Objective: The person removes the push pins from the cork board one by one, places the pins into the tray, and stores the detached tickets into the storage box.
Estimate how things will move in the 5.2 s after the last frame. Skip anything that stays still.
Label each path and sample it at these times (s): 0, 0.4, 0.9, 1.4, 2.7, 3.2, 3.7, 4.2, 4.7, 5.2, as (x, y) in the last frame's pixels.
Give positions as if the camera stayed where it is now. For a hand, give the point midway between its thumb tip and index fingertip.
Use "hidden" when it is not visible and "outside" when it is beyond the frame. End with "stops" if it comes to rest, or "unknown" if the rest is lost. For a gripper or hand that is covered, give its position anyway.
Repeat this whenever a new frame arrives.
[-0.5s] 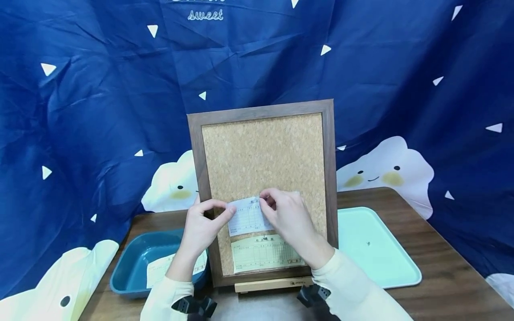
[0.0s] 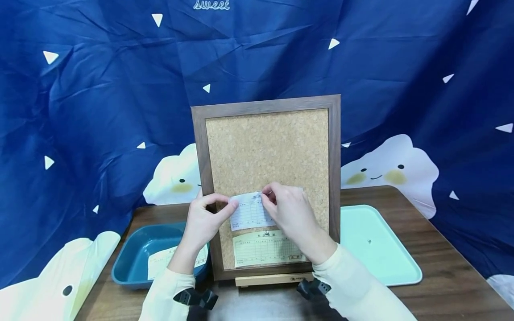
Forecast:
white paper ticket: (264, 210) (264, 210) (264, 210) (264, 210) (263, 210) (264, 210) (264, 209) (263, 209) (259, 208) (252, 209)
small metal push pin: (262, 193) (262, 193) (262, 193) (262, 193) (262, 193) (262, 194) (266, 193) (274, 195) (280, 197) (289, 197)
left hand: (242, 204) (241, 204) (241, 204) (242, 203) (241, 203) (242, 203) (241, 205) (239, 204) (233, 202) (225, 204)
right hand: (269, 195) (268, 195) (267, 194) (267, 195) (270, 196) (271, 197) (274, 197) (281, 197) (288, 199) (298, 200)

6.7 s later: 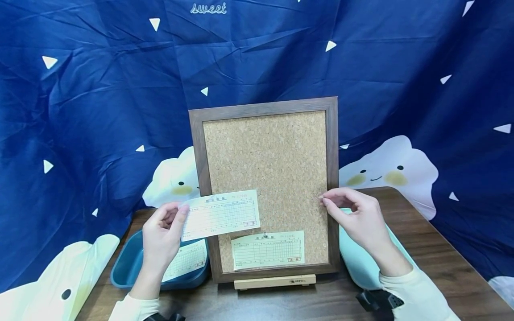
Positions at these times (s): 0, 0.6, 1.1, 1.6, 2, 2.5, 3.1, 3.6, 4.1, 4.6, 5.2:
white paper ticket: (220, 214) (212, 216) (204, 218) (194, 222) (190, 224) (185, 227) (181, 229) (176, 233) (172, 235) (168, 237) (169, 242)
small metal push pin: (320, 198) (329, 199) (339, 200) (349, 202) (354, 205) (359, 209) (363, 213) (367, 217) (368, 221) (369, 225) (369, 231)
left hand: (192, 207) (183, 208) (175, 211) (165, 214) (163, 215) (158, 218) (153, 220) (150, 225) (146, 228) (142, 230) (145, 234)
right hand: (330, 199) (339, 201) (348, 201) (357, 203) (362, 206) (367, 210) (370, 212) (375, 217) (376, 222) (376, 227) (376, 233)

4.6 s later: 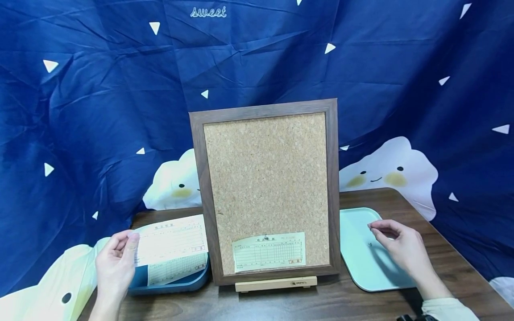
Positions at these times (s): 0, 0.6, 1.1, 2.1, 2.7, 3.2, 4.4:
white paper ticket: (169, 240) (170, 245) (172, 250) (178, 255) (181, 264) stops
small metal push pin: (369, 226) (370, 232) (371, 238) (373, 244) (373, 248) stops
left hand: (143, 233) (145, 236) (149, 239) (160, 246) (159, 241) (176, 235) (195, 236)
right hand: (377, 228) (377, 234) (379, 239) (380, 244) (383, 241) (381, 230) (366, 224)

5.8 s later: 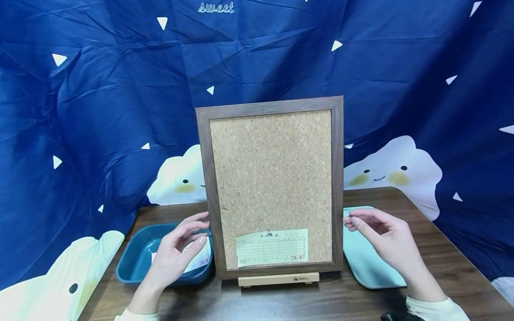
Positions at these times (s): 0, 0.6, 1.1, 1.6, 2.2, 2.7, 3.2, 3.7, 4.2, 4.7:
left hand: (213, 232) (224, 234) (232, 235) (239, 238) (244, 240) (247, 242) stops
right hand: (357, 217) (342, 219) (327, 219) (311, 224) (294, 230) (284, 234) (277, 238) stops

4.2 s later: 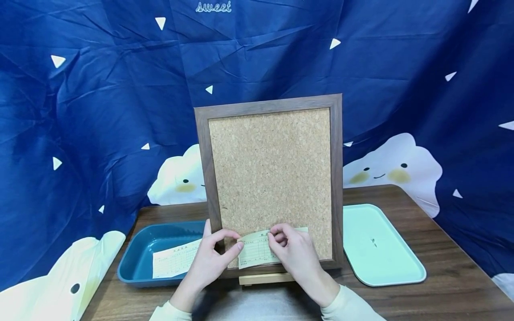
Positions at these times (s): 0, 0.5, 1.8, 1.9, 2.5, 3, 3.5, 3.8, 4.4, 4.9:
small metal push pin: (269, 232) (269, 231) (271, 232) (270, 232) (273, 233) (276, 234) (278, 234) (280, 235) (285, 235) (291, 234)
right hand: (276, 234) (276, 235) (279, 237) (279, 237) (281, 239) (283, 240) (285, 239) (287, 240) (292, 239) (298, 237)

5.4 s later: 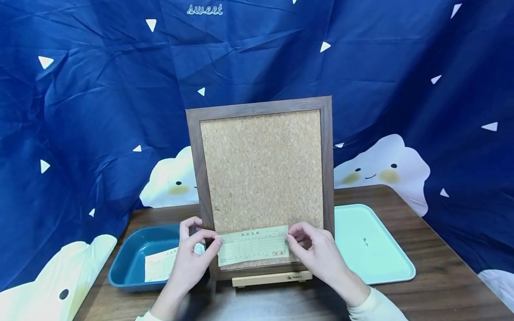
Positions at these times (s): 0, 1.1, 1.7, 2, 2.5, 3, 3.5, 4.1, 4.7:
pale green paper ticket: (253, 245) (241, 243) (237, 245) (233, 248) (226, 251) (220, 250) (209, 253) (201, 253) (193, 253)
small metal push pin: (288, 235) (303, 230) (309, 228) (313, 226) (321, 223) (328, 222) (333, 220) (339, 220) (345, 219)
left hand: (228, 239) (215, 238) (210, 238) (206, 236) (199, 237) (193, 236) (183, 237) (175, 237) (164, 237)
right hand: (295, 236) (310, 232) (317, 229) (321, 228) (329, 225) (336, 224) (342, 222) (348, 220) (352, 219)

